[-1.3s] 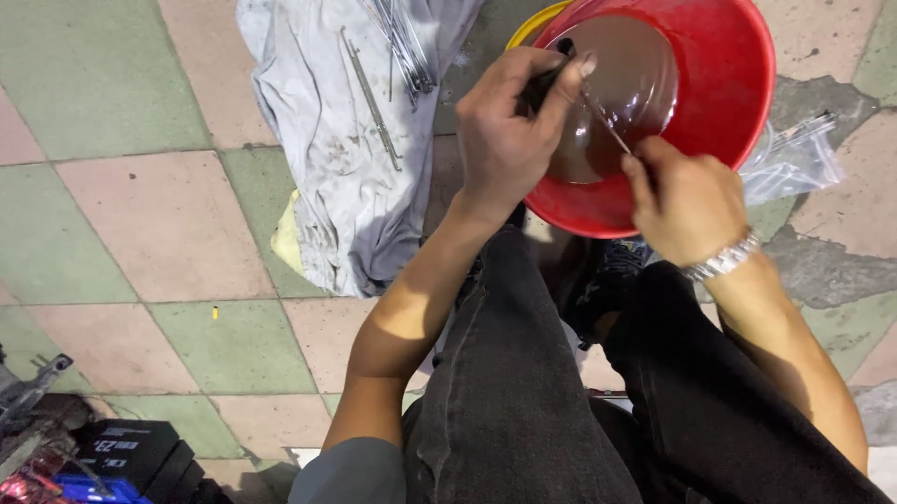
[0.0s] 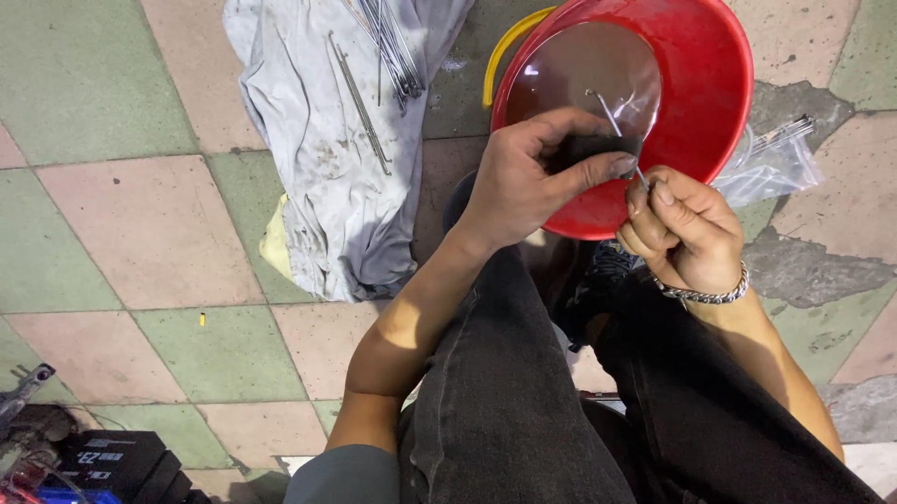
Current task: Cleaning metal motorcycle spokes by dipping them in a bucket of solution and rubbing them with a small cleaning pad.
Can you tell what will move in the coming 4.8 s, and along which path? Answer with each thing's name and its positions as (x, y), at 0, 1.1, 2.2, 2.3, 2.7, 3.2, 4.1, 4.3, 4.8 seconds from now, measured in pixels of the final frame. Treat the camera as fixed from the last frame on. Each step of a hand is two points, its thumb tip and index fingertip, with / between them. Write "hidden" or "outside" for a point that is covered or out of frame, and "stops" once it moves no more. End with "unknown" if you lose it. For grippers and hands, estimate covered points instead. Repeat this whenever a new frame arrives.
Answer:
metal motorcycle spoke: (631, 158) (627, 168) (624, 184) (626, 182) (621, 190) (617, 198) (657, 179) (654, 178) (614, 156)
small black cleaning pad: (600, 151) (575, 121) (537, 162) (537, 161) (536, 169) (540, 178) (519, 141) (555, 163) (568, 127)
left hand: (622, 169)/(618, 147) (582, 125)/(586, 112) (578, 187)/(573, 181) (576, 191)/(565, 179) (573, 197)/(558, 180) (573, 206)/(551, 189) (558, 159)/(565, 136) (584, 194)/(598, 146) (571, 121)/(569, 109)
right hand: (656, 193)/(634, 213) (646, 204)/(622, 211) (658, 202)/(651, 193) (662, 202)/(654, 194) (660, 204)/(653, 195) (657, 212)/(652, 204) (692, 194)/(679, 197) (689, 193)/(678, 197) (640, 185)/(637, 190)

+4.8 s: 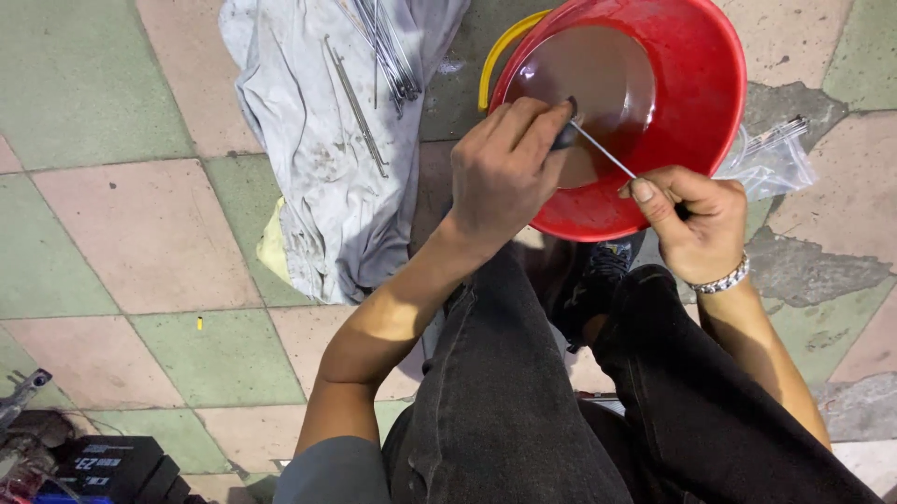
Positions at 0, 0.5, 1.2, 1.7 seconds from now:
metal motorcycle spoke: (610, 157) (617, 162) (628, 182) (617, 187)
small black cleaning pad: (563, 129) (520, 144) (560, 149) (559, 154)
left hand: (566, 123)/(564, 110) (552, 158)/(562, 130) (595, 174)/(583, 163) (576, 165)/(580, 155)
right hand: (636, 185)/(633, 190) (647, 191)/(641, 189) (652, 200)/(646, 200) (639, 203)/(640, 193)

